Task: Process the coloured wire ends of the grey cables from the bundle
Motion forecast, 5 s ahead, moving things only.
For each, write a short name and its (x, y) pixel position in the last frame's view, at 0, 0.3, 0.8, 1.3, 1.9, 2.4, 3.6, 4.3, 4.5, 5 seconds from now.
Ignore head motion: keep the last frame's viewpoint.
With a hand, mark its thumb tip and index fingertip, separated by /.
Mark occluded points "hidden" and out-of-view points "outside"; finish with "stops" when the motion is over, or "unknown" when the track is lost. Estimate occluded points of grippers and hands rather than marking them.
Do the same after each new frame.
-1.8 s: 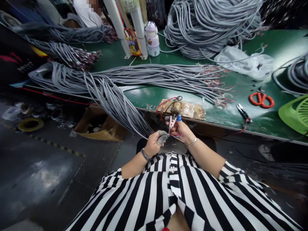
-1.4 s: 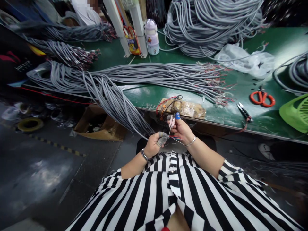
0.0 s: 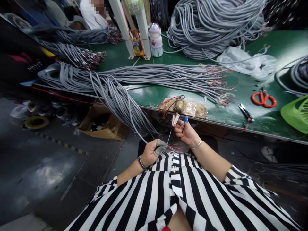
grey cable with coloured wire ends: (165, 146) (154, 137) hidden hidden hidden hidden hidden hidden hidden hidden
grey cable with coloured wire ends: hidden hidden hidden (157, 84) (170, 42) (174, 133) (158, 141) (156, 143) (160, 147) (165, 145)
left hand: (164, 148)/(165, 147) (157, 139)/(159, 135) (152, 97)/(153, 92) (158, 86)/(155, 84) (176, 42)/(166, 48) (177, 140)/(177, 142) (158, 141)/(160, 143) (156, 143)/(160, 147) (161, 148)/(161, 148) (164, 146)/(163, 145)
right hand: (184, 113)/(177, 122) (184, 118)/(182, 122) (213, 97)/(208, 101) (208, 100)/(205, 104) (206, 102)/(202, 106) (207, 103)/(202, 105) (165, 134)/(169, 138) (160, 142)/(160, 143) (164, 145)/(165, 146) (175, 131)/(179, 138)

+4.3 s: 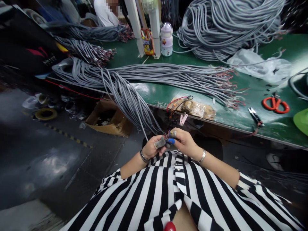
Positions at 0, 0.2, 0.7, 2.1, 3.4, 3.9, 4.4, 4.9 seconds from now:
grey cable with coloured wire ends: (164, 141) (167, 145) (172, 144) (174, 149) (177, 128) (172, 135) (176, 125) (178, 126)
left hand: (164, 141)/(166, 145) (168, 146)/(168, 147) (171, 144)/(170, 144) (172, 151)/(172, 150) (180, 130)/(177, 129) (172, 137)/(171, 135) (178, 127)/(175, 125) (181, 128)/(178, 127)
right hand: (168, 140)/(167, 141) (173, 143)/(173, 145) (183, 130)/(186, 138) (179, 139)/(179, 141) (189, 111)/(181, 119) (190, 113)/(184, 123) (188, 114)/(184, 122) (187, 112)/(180, 119)

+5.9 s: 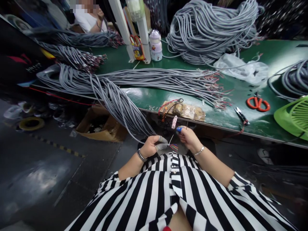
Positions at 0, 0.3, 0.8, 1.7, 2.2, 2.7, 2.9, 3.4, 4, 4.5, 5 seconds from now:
grey cable with coloured wire ends: (167, 145) (165, 137) (169, 134) hidden hidden hidden hidden hidden hidden hidden hidden
grey cable with coloured wire ends: hidden hidden hidden hidden hidden (155, 88) (148, 77) (184, 154) (144, 135) (143, 135) (141, 134)
left hand: (168, 147)/(166, 144) (165, 139)/(165, 137) (170, 136)/(168, 133) (159, 128)/(161, 124) (157, 91)/(155, 86) (154, 89)/(152, 87) (152, 76)/(147, 78) (183, 156)/(183, 152) (161, 140)/(163, 143) (162, 142)/(162, 144) (160, 140)/(161, 143)
right hand: (176, 129)/(181, 133) (182, 116)/(178, 126) (178, 115)/(173, 122) (198, 115)/(194, 118) (202, 110)/(199, 114) (201, 110)/(200, 114) (204, 109)/(201, 113) (219, 107)/(209, 109) (200, 118)/(197, 119) (164, 137)/(165, 136) (166, 140)/(165, 139)

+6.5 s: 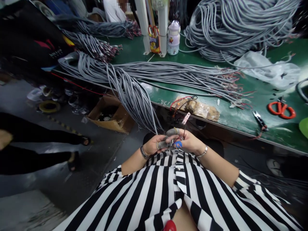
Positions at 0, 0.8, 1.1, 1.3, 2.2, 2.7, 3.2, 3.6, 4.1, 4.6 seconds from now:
grey cable with coloured wire ends: (155, 128) (154, 123) (154, 124) (153, 123) (154, 120) (154, 115) (153, 115) (154, 114) (154, 117) (151, 115)
left hand: (169, 143)/(169, 146) (162, 131)/(163, 136) (165, 140)/(166, 143) (167, 144)/(168, 146) (173, 143)/(173, 143) (180, 129)/(179, 129) (182, 128)/(180, 128) (183, 132)/(181, 132) (177, 145)/(177, 144) (179, 133)/(178, 130)
right hand: (176, 146)/(169, 134) (169, 133)/(166, 131) (177, 139)/(174, 141) (188, 134)/(186, 135) (188, 126)/(194, 133) (190, 115)/(189, 123) (189, 112)/(187, 121) (191, 113)/(185, 121) (195, 115)/(186, 122) (190, 113)/(185, 121)

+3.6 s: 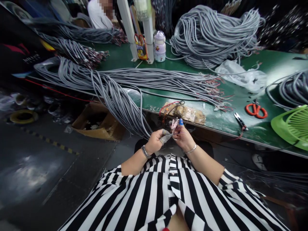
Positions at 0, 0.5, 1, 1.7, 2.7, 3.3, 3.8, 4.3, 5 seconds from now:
grey cable with coloured wire ends: (142, 121) (142, 125) (140, 122) (141, 121) (136, 125) (145, 122) (147, 123) (147, 121) (147, 113)
left hand: (172, 137)/(171, 137) (167, 151)/(167, 150) (168, 138)/(168, 136) (169, 141)/(170, 139) (159, 144)/(163, 142) (161, 141)/(160, 144) (163, 148)/(161, 149) (164, 149)/(164, 149) (167, 132)/(166, 133)
right hand: (179, 117)/(174, 126) (183, 120)/(176, 127) (178, 118)/(174, 126) (182, 118)/(175, 126) (174, 143)/(176, 143) (179, 143)/(176, 145) (168, 150)/(163, 147) (180, 129)/(184, 136) (180, 119)/(175, 129)

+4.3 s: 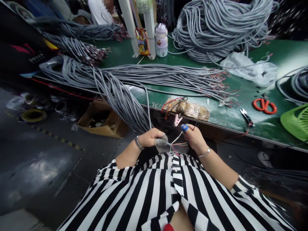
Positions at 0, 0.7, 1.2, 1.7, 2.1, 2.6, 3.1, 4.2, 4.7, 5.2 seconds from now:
grey cable with coloured wire ends: (149, 118) (149, 110) (149, 110) (150, 113) (150, 114) (150, 112) (150, 111) (129, 122) hidden hidden
dark grey cable: (169, 94) (169, 94) (169, 94) (169, 94) (169, 94) (169, 94) (169, 94) (169, 94) (169, 94) (179, 97)
left hand: (167, 145)/(167, 146) (169, 128)/(168, 129) (172, 129)/(169, 130) (167, 138)/(166, 141) (163, 142)/(164, 144) (167, 132)/(167, 132) (171, 131)/(170, 131) (134, 148)/(137, 148) (169, 104)/(170, 101) (178, 98)/(179, 96)
right hand: (182, 125)/(187, 132) (182, 116)/(178, 126) (181, 114)/(177, 123) (187, 117)/(179, 125) (185, 113)/(177, 121) (181, 114)/(176, 123) (182, 112)/(176, 121) (186, 123)/(184, 125) (218, 108)/(216, 108) (218, 109)/(213, 108)

